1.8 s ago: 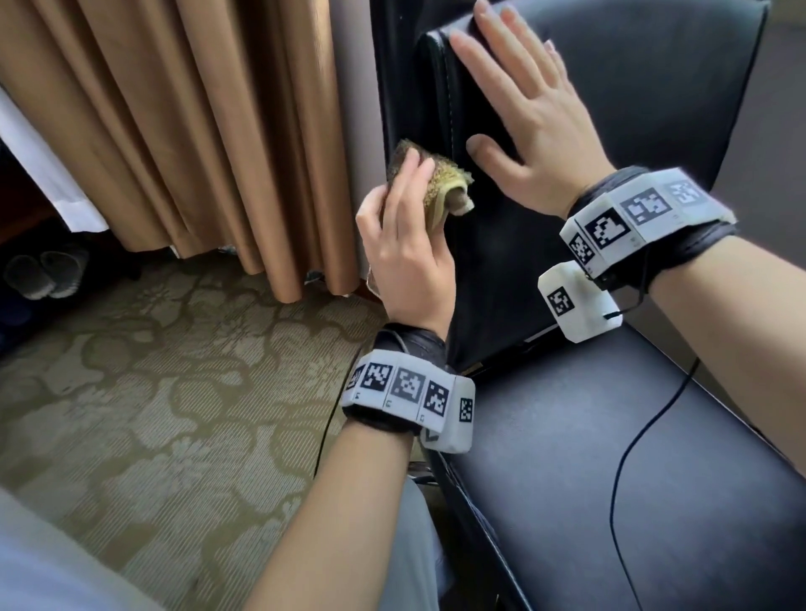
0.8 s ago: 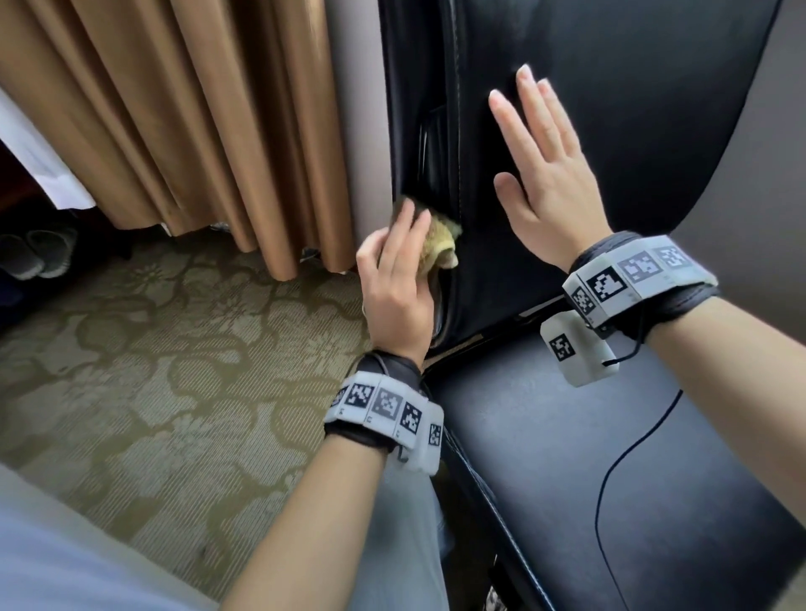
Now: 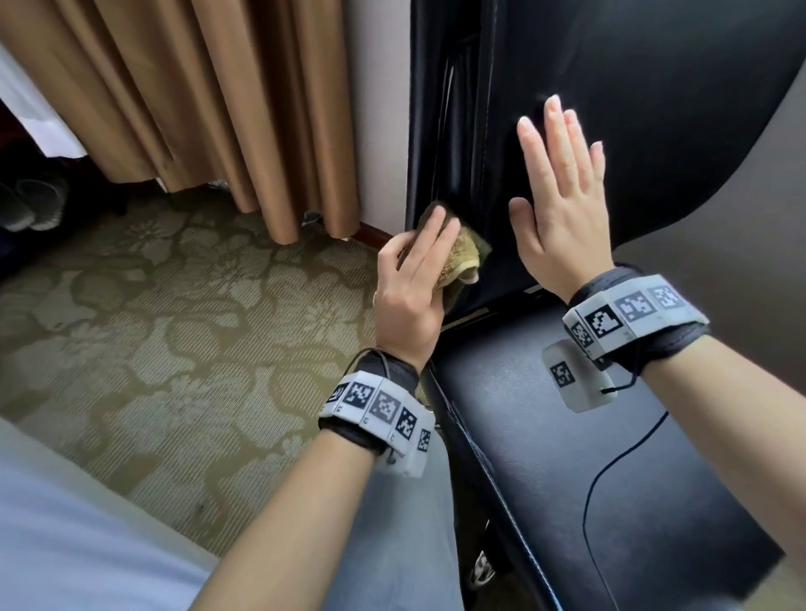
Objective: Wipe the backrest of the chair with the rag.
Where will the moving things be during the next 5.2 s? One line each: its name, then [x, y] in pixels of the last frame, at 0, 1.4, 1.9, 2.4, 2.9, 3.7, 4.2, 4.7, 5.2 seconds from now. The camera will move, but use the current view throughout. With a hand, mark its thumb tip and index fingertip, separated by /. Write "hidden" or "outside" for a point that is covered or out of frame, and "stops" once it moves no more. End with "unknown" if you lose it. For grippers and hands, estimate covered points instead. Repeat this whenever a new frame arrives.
olive-brown rag: [453, 253] [459, 264] [457, 294] [440, 293] [446, 276] [425, 277] [432, 292] [441, 307] [429, 276]
black leather swivel chair: [567, 271] [567, 271] [567, 271] [567, 271] [553, 303] [549, 299] [561, 300] [573, 299] [581, 280]
left hand: [411, 273]/[441, 219] [462, 280]/[465, 246] [457, 307]/[471, 279] [440, 303]/[446, 273] [442, 289]/[457, 258] [427, 289]/[422, 256] [442, 302]/[428, 264] [438, 294]/[415, 266] [426, 272]/[413, 246]
right hand: [524, 200]/[527, 123] [530, 220]/[531, 156] [534, 224]/[532, 158] [532, 225]/[534, 159] [517, 245]/[524, 189] [501, 253]/[509, 205] stops

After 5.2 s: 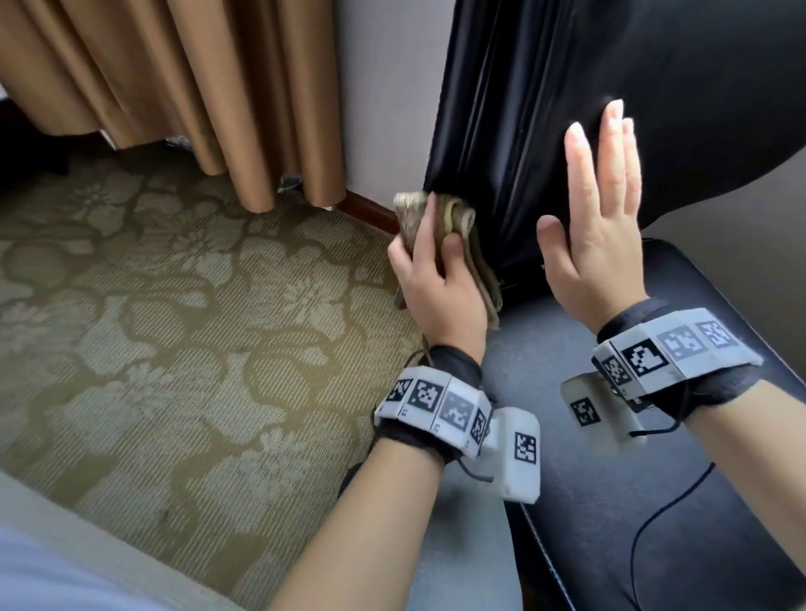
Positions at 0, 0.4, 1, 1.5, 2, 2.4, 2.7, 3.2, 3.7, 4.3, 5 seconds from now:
olive-brown rag: [450, 239] [447, 223] [458, 173] [456, 42] [469, 74] [580, 43] [605, 36] [577, 211] [516, 153] [587, 163] [463, 128]
black leather swivel chair: [617, 271] [617, 271] [617, 271] [617, 271] [617, 271] [617, 271] [649, 193] [629, 235] [643, 241] [661, 258] [661, 258]
left hand: [447, 234]/[429, 199] [451, 237]/[447, 198] [454, 197]/[466, 151] [449, 48]/outside [502, 106]/outside outside outside unknown
right hand: [554, 211]/[575, 130] [560, 207]/[575, 129] [561, 203]/[577, 123] [567, 152]/[565, 92] [535, 26]/outside outside outside [720, 15]/outside [460, 183]/outside [584, 132]/outside [469, 108]/[505, 37]

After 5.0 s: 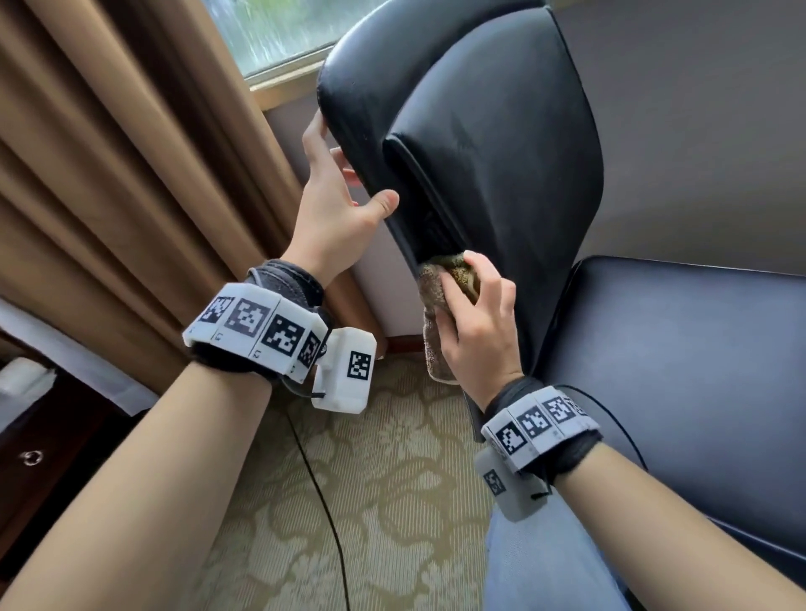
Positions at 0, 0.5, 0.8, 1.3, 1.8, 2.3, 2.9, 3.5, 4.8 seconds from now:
olive-brown rag: [443, 302] [423, 267] [438, 296] [444, 291] [430, 280] [434, 299] [471, 323] [478, 338] [545, 323]
black leather swivel chair: [560, 290] [560, 290] [560, 290] [560, 290] [560, 290] [560, 290] [560, 290] [560, 290] [574, 300]
left hand: [389, 194]/[327, 116] [387, 196]/[329, 121] [382, 194]/[331, 120] [385, 187]/[336, 116] [381, 168]/[324, 66] [386, 184]/[324, 76] [404, 195]/[331, 76] [413, 200]/[331, 77] [411, 174]/[322, 65]
right hand: [442, 297]/[440, 269] [437, 260]/[425, 222] [456, 285]/[438, 258] [431, 291]/[437, 259] [420, 266]/[428, 239] [438, 281]/[436, 254] [475, 309]/[465, 277] [492, 323]/[476, 298] [575, 283]/[572, 257]

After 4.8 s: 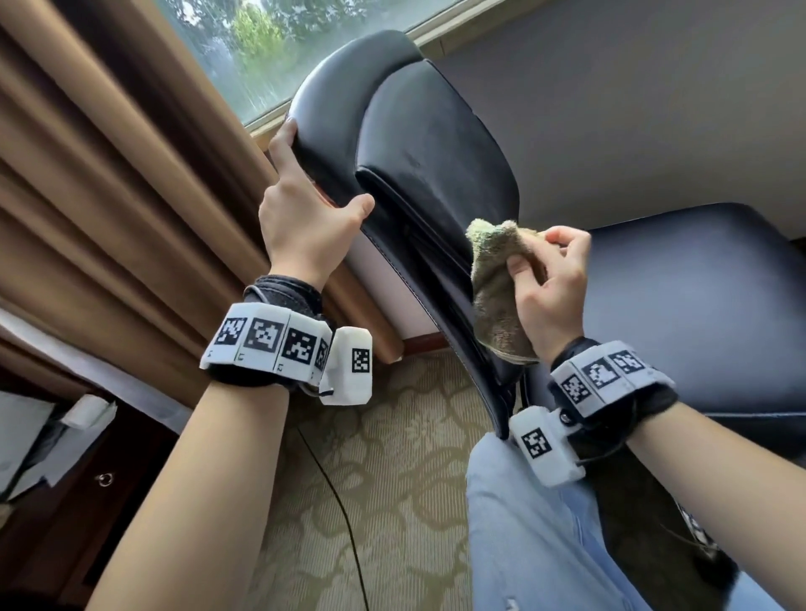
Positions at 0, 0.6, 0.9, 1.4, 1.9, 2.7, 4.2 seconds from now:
olive-brown rag: [499, 290] [461, 270] [466, 306] [490, 314] [507, 344] [499, 398] [476, 366]
black leather swivel chair: [535, 271] [515, 266] [516, 272] [534, 282] [548, 282] [544, 292] [523, 272]
left hand: [366, 188]/[292, 121] [370, 196]/[293, 127] [370, 197]/[290, 131] [387, 198]/[297, 126] [398, 207]/[302, 136] [442, 275]/[347, 193] [401, 264]/[324, 199]
right hand: [515, 254]/[513, 233] [431, 275]/[441, 256] [450, 314]/[453, 297] [484, 310]/[481, 294] [497, 353]/[499, 327] [526, 355]/[511, 355] [492, 338]/[486, 325]

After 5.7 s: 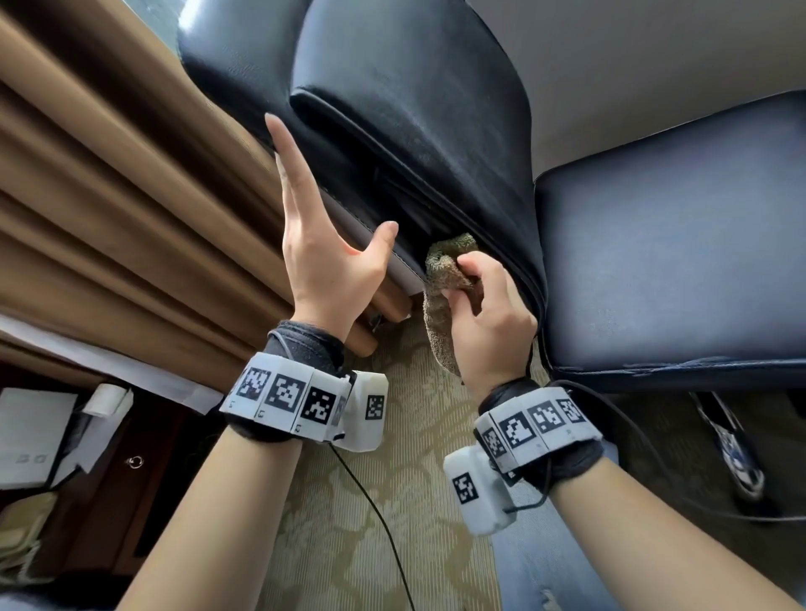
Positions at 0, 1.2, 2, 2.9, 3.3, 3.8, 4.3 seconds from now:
olive-brown rag: [445, 290] [449, 276] [467, 314] [518, 384] [478, 325] [489, 355] [461, 309]
left hand: [388, 223]/[272, 147] [382, 228]/[278, 144] [383, 225]/[279, 144] [432, 264]/[335, 220] [444, 261]/[346, 233] [442, 266]/[351, 234] [433, 268]/[342, 227]
right hand: [459, 284]/[464, 252] [443, 290]/[453, 256] [472, 313]/[477, 289] [541, 352]/[550, 337] [479, 321]/[489, 301] [497, 339]/[503, 328] [459, 313]/[467, 287]

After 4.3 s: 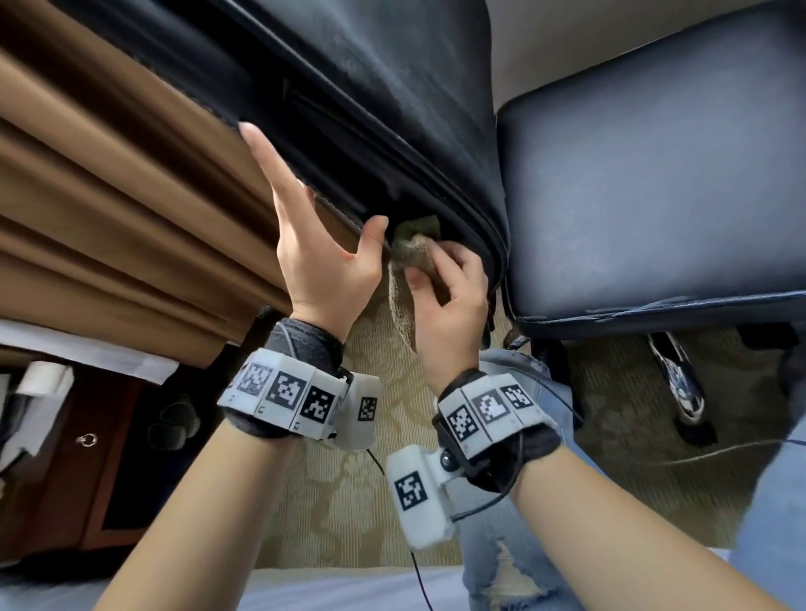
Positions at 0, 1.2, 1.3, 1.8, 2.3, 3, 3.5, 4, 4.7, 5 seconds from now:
olive-brown rag: [411, 262] [454, 350] [435, 318] [448, 323] [419, 310] [485, 354] [447, 321] [486, 346] [476, 335] [474, 315]
left hand: [374, 215]/[254, 165] [374, 215]/[255, 163] [375, 215]/[254, 164] [374, 217]/[262, 167] [368, 211]/[251, 156] [357, 201]/[252, 155] [360, 207]/[270, 165] [394, 233]/[294, 197] [404, 243]/[314, 225] [402, 248]/[327, 227]
right hand: [408, 267]/[417, 236] [478, 315]/[493, 295] [444, 304]/[466, 273] [453, 305]/[462, 280] [422, 305]/[442, 265] [500, 334]/[513, 314] [456, 312]/[461, 294] [489, 327]/[490, 309] [478, 323]/[485, 301] [472, 315]/[464, 306]

